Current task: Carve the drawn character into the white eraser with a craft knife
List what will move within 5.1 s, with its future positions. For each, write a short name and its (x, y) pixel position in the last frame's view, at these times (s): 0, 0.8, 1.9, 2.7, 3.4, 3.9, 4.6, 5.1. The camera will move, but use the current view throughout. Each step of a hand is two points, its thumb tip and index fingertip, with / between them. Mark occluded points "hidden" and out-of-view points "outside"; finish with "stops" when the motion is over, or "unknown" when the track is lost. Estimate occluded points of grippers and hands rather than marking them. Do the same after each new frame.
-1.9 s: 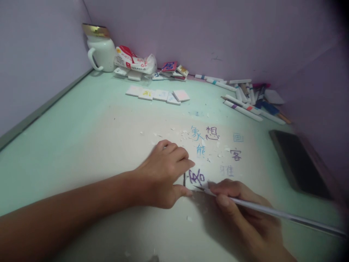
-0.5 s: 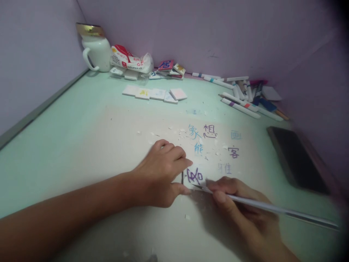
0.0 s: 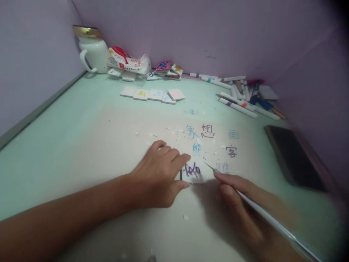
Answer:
white eraser block with purple character: (193, 170) (193, 175) (187, 174) (187, 175) (185, 169) stops
silver craft knife: (256, 208) (242, 189) (231, 191) (228, 190) (222, 189) (221, 188) (221, 192) (223, 190)
left hand: (187, 182)/(189, 161) (194, 190)/(178, 179) (188, 182)/(190, 166) (188, 183)/(190, 166) (182, 176)/(191, 160) stops
right hand: (221, 185)/(212, 178) (229, 187)/(220, 183) (223, 188)/(218, 190) (222, 186)/(215, 190) (212, 182)/(210, 186) (208, 182)/(209, 188) (208, 184)/(212, 195) (211, 184)/(215, 196)

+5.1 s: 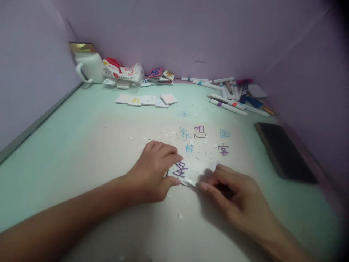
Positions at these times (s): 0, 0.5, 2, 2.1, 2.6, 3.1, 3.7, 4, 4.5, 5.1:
white eraser block with purple character: (179, 170) (179, 171) (180, 171) (181, 171) (184, 172) stops
left hand: (178, 176)/(183, 162) (178, 177)/(182, 163) (178, 178)/(183, 163) (179, 178)/(184, 163) (171, 176)/(191, 164) (183, 186)/(183, 167) (183, 186)/(184, 168) (183, 187)/(184, 169) (183, 185)/(183, 165) (185, 187)/(183, 165)
right hand: (203, 183)/(209, 195) (202, 179)/(206, 189) (202, 181)/(207, 189) (202, 183)/(206, 191) (209, 183)/(212, 188) (203, 186)/(208, 190) (202, 185)/(211, 196) (205, 185)/(213, 199) (201, 180)/(209, 192) (200, 188)/(205, 196)

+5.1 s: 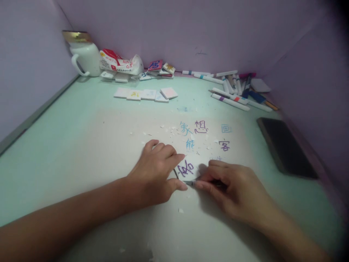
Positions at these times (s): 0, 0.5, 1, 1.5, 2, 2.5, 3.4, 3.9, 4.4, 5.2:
silver craft knife: (213, 186) (238, 173) (234, 172) (224, 178) (217, 182) (214, 181) (222, 179) (216, 180) (215, 179) (218, 181)
left hand: (184, 183)/(183, 160) (179, 181)/(184, 159) (179, 177)/(188, 155) (175, 184)/(188, 164) (170, 185)/(190, 166) (171, 185)/(191, 165) (171, 183)/(191, 163) (172, 182)/(191, 164) stops
right hand: (200, 183)/(205, 191) (222, 166)/(225, 176) (218, 168)/(218, 173) (214, 174)/(214, 178) (207, 177)/(212, 187) (206, 177)/(215, 189) (211, 175)/(211, 180) (205, 175)/(204, 179) (203, 174)/(208, 182) (205, 178)/(212, 185)

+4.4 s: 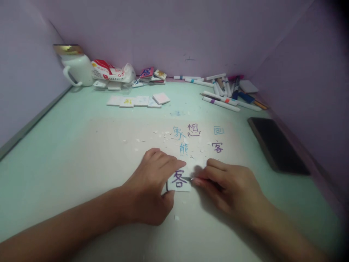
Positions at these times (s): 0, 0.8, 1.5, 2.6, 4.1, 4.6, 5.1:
silver craft knife: (210, 182) (213, 184) (216, 186) (215, 184) (216, 181) (211, 185) (212, 188)
left hand: (168, 188)/(186, 169) (169, 187)/(187, 167) (167, 184)/(187, 168) (168, 186)/(191, 170) (163, 182)/(190, 166) (177, 189)/(186, 164) (176, 189)/(186, 166)
right hand: (197, 178)/(203, 185) (200, 182)/(207, 189) (204, 185)/(213, 192) (202, 181)/(205, 186) (204, 182)/(208, 188) (200, 182)/(204, 187) (202, 182)/(206, 190)

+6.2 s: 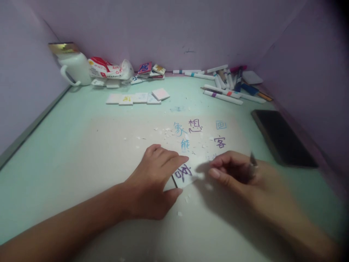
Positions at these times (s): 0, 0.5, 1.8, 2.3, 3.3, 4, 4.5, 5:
white eraser block with purple character: (183, 173) (187, 177) (177, 160) (171, 174) (167, 179) (174, 170) (162, 185) (163, 181)
silver craft knife: (250, 173) (226, 185) (219, 184) (206, 207) (206, 208) (218, 186) (201, 172) (201, 196)
left hand: (177, 185)/(190, 162) (174, 187)/(189, 159) (149, 180)/(156, 189) (154, 182)/(157, 187) (143, 186)/(148, 197) (134, 175)/(140, 174) (150, 180)/(164, 166) (163, 194)/(169, 175)
right hand: (207, 169)/(211, 173) (197, 167)/(197, 188) (186, 166)/(198, 194) (177, 186)/(182, 202) (174, 189)/(181, 207) (179, 177)/(193, 200) (186, 172)/(181, 156) (191, 191)/(193, 194)

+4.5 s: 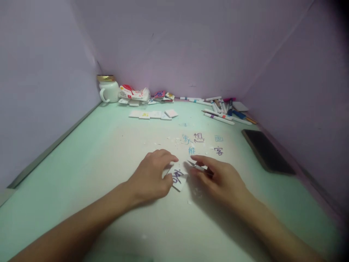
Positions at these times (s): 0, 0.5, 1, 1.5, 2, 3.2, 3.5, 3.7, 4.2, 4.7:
silver craft knife: (206, 171) (208, 190) (207, 189) (204, 189) (206, 191) (206, 190) (206, 191) (208, 192) (209, 197) (212, 189)
left hand: (167, 173)/(178, 163) (175, 189)/(180, 174) (174, 189)/(182, 176) (175, 190)/(182, 176) (174, 189)/(182, 175) (174, 191)/(183, 176) (174, 191)/(183, 177) (175, 191)/(183, 178) (176, 192)/(183, 177) (180, 183)/(182, 167)
right hand: (195, 170)/(189, 159) (199, 185)/(200, 190) (200, 186)/(198, 188) (195, 186)/(195, 188) (194, 189)/(200, 196) (194, 190)/(198, 196) (195, 192)/(200, 198) (196, 192)/(200, 200) (198, 198)/(206, 206) (197, 184)/(194, 183)

